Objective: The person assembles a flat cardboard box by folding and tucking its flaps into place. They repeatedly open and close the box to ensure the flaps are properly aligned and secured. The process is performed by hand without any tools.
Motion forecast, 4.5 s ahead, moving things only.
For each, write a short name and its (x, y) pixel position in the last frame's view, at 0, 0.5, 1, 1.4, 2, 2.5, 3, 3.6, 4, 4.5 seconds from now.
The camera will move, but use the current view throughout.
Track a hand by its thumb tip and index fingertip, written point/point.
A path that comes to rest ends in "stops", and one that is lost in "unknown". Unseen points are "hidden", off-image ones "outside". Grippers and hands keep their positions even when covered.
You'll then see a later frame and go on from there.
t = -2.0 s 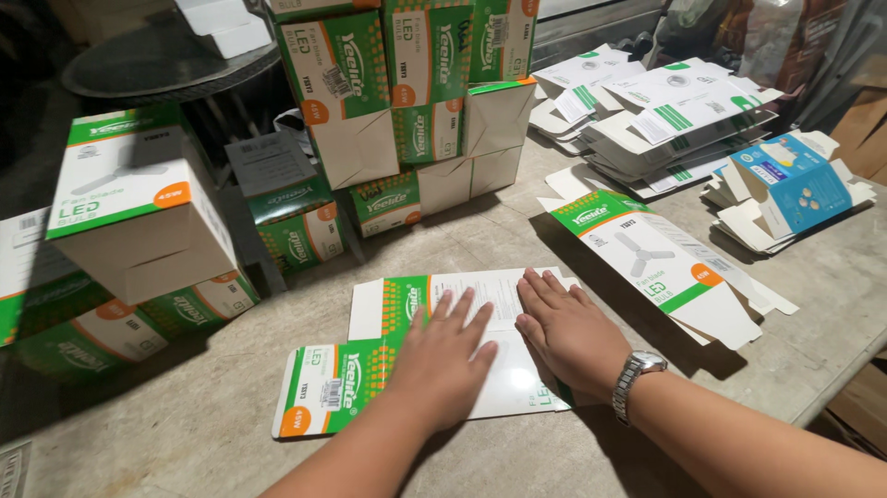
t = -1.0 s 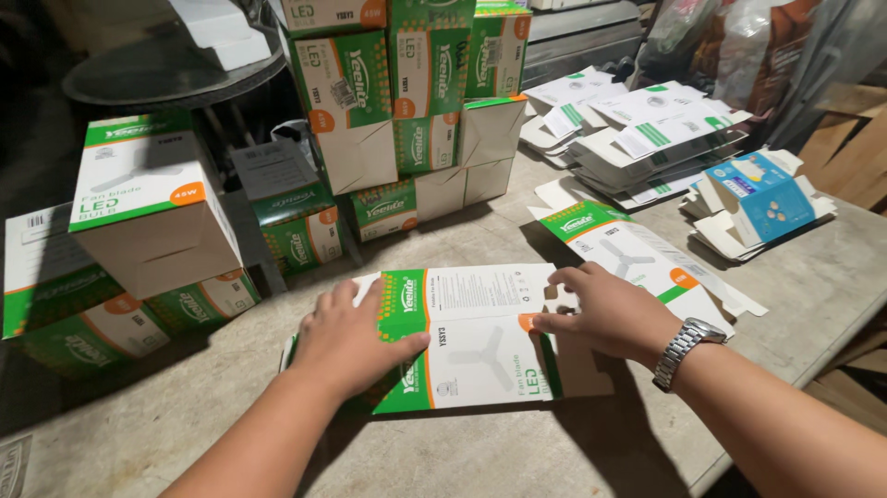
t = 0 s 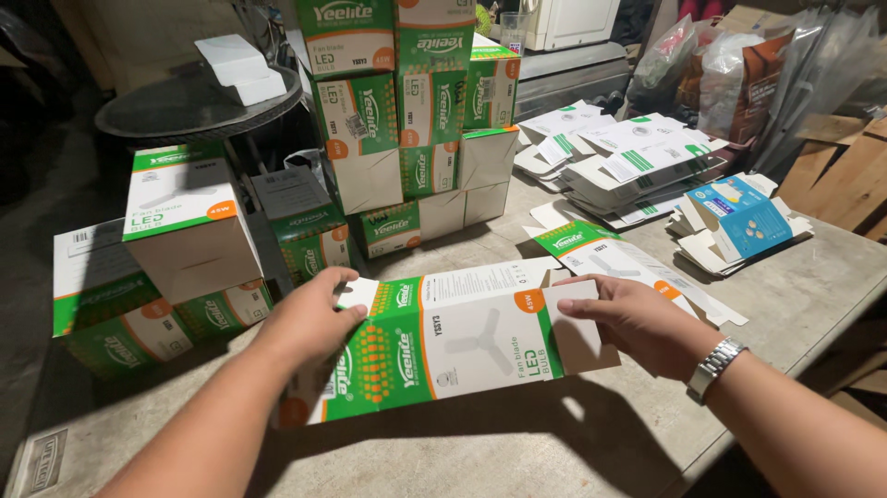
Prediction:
flattened green and white LED bulb carton: (446, 336) (446, 337) (445, 331) (453, 325) (448, 352) (447, 348) (445, 352) (447, 356) (455, 350) (447, 353)
left hand: (364, 312)/(350, 277) (355, 282)/(357, 261) (367, 271)/(364, 259) (416, 278)/(400, 258) (450, 340)/(437, 301) (444, 332)/(442, 300) (390, 313)/(372, 291) (417, 329)/(413, 296) (454, 332)/(447, 296) (397, 325)/(390, 292)
right hand: (565, 303)/(551, 296) (567, 291)/(584, 221) (541, 317)/(547, 235) (528, 312)/(531, 247) (517, 333)/(515, 269) (470, 347)/(464, 310) (490, 330)/(489, 296) (502, 327)/(497, 295) (471, 343)/(465, 305) (510, 327)/(504, 291)

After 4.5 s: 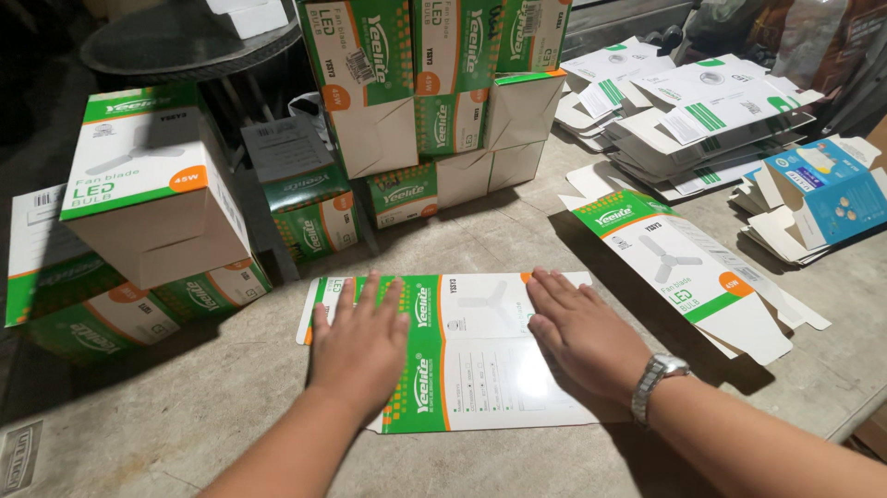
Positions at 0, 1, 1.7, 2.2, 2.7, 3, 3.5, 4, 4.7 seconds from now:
flattened green and white LED bulb carton: (460, 347) (458, 344) (459, 350) (469, 345) (454, 347) (453, 344) (451, 345) (452, 343) (463, 318)
left hand: (404, 314)/(398, 273) (424, 307)/(411, 268) (410, 323)/(406, 285) (477, 343)/(472, 297) (397, 336)/(391, 296) (372, 335)/(354, 300) (339, 355)/(316, 327) (354, 372)/(330, 344) (381, 352)/(348, 281)
right hand: (535, 322)/(529, 278) (527, 319)/(528, 274) (533, 333)/(526, 287) (486, 355)/(480, 307) (537, 340)/(531, 298) (545, 349)/(545, 310) (580, 382)/(604, 367) (574, 385)/(597, 376) (590, 300)/(588, 319)

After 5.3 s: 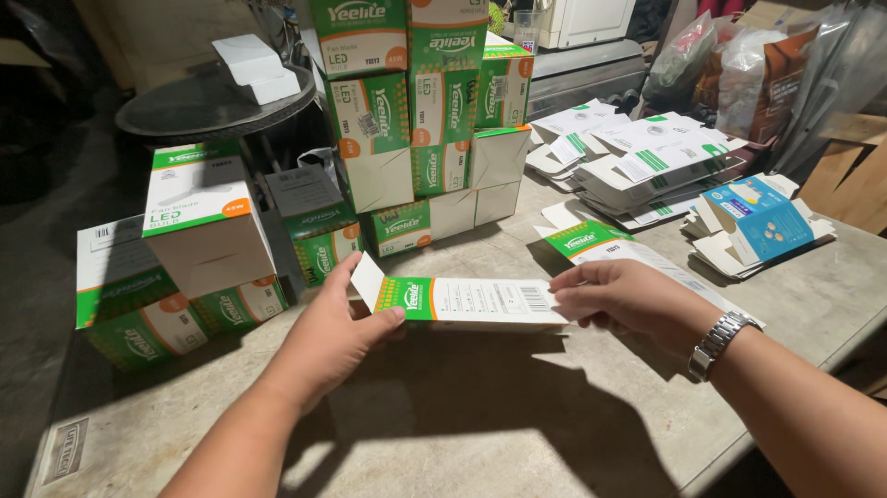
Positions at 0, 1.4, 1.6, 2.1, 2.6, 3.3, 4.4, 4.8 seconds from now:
flattened green and white LED bulb carton: (457, 302) (456, 347) (455, 348) (464, 346) (455, 349) stops
left hand: (403, 310)/(361, 256) (417, 342)/(394, 296) (436, 336)/(450, 302) (477, 336)/(469, 300) (385, 319)/(367, 294) (447, 337)/(441, 303) (448, 336)/(440, 302) (443, 338)/(419, 300)
right hand: (560, 301)/(549, 297) (531, 338)/(536, 312) (530, 340)/(534, 312) (484, 345)/(481, 309) (510, 334)/(511, 297) (470, 343)/(464, 307) (498, 332)/(497, 295) (483, 353)/(481, 312)

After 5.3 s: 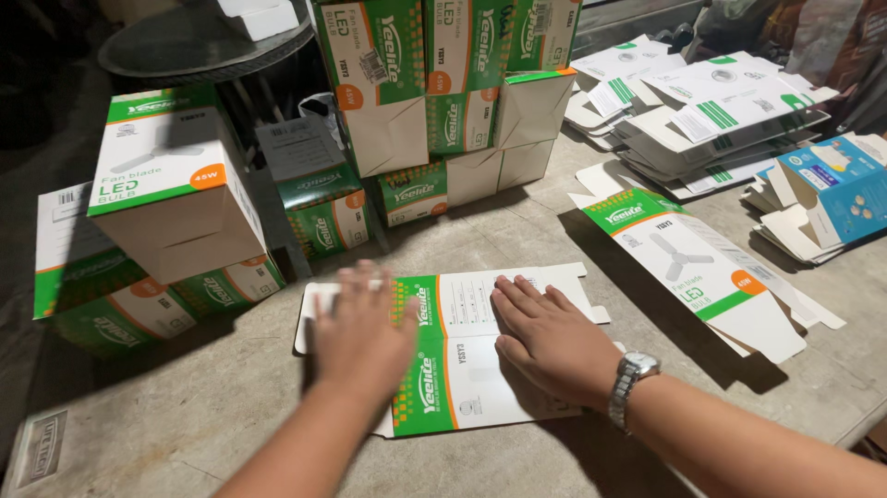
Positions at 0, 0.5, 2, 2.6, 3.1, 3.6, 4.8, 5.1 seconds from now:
left hand: (415, 301)/(387, 260) (465, 341)/(455, 294) (451, 317)/(430, 266) (457, 330)/(439, 286) (456, 327)/(437, 283) (455, 327)/(440, 283) (384, 331)/(360, 287) (383, 330)/(357, 290)
right hand: (502, 342)/(499, 294) (498, 345)/(496, 297) (517, 319)/(518, 271) (472, 346)/(461, 301) (528, 305)/(535, 260) (532, 316)/(534, 274) (509, 346)/(510, 297) (536, 341)/(545, 307)

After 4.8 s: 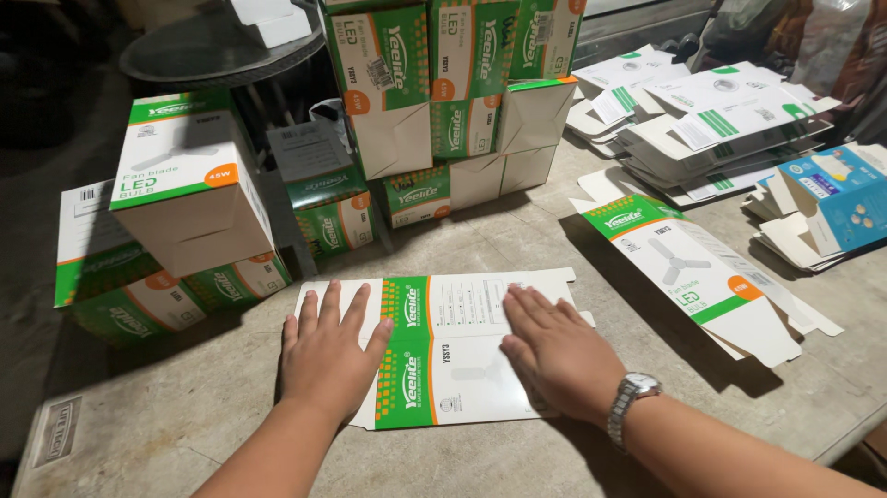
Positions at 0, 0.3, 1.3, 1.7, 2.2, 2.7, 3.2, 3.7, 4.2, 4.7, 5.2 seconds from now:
flattened green and white LED bulb carton: (455, 346) (452, 344) (487, 335) (577, 298) (662, 256) (658, 264) (654, 267) (669, 273) (660, 279) (640, 279) (653, 278)
left hand: (387, 326)/(364, 283) (386, 325)/(362, 286) (436, 348)/(405, 299) (487, 314)/(449, 285) (640, 286)/(574, 230) (654, 275)/(584, 228) (639, 277)/(574, 225) (651, 284)/(591, 245) (687, 303)/(654, 253) (689, 301)/(639, 246) (698, 306)/(639, 243)
right hand: (509, 343)/(511, 296) (535, 339)/(545, 306) (571, 329)/(585, 280) (670, 284)/(664, 272) (770, 250)/(753, 249) (751, 272)/(745, 259) (748, 269)/(742, 261) (733, 270)/(710, 241) (691, 270)/(681, 248) (642, 240)/(628, 211) (679, 266)/(664, 238)

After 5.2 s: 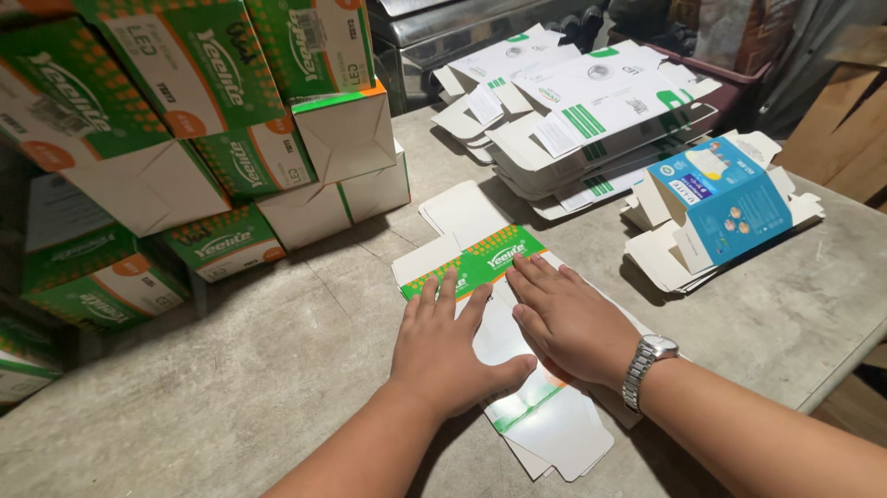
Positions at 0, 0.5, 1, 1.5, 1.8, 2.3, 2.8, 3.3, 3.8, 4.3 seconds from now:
flattened green and white LED bulb carton: (504, 321) (497, 317) (498, 311) (517, 335) (502, 344) (474, 297) stops
left hand: (531, 369)/(480, 285) (463, 344)/(408, 279) (458, 361)/(410, 286) (409, 357)/(360, 278) (353, 353)/(297, 273) (261, 383)/(192, 290) (34, 433)/outside outside outside outside
right hand: (520, 313)/(513, 273) (515, 309)/(509, 270) (510, 288)/(500, 255) (467, 283)/(457, 243) (429, 289)/(421, 250) (322, 339)/(314, 281) (70, 440)/(91, 348) outside outside outside

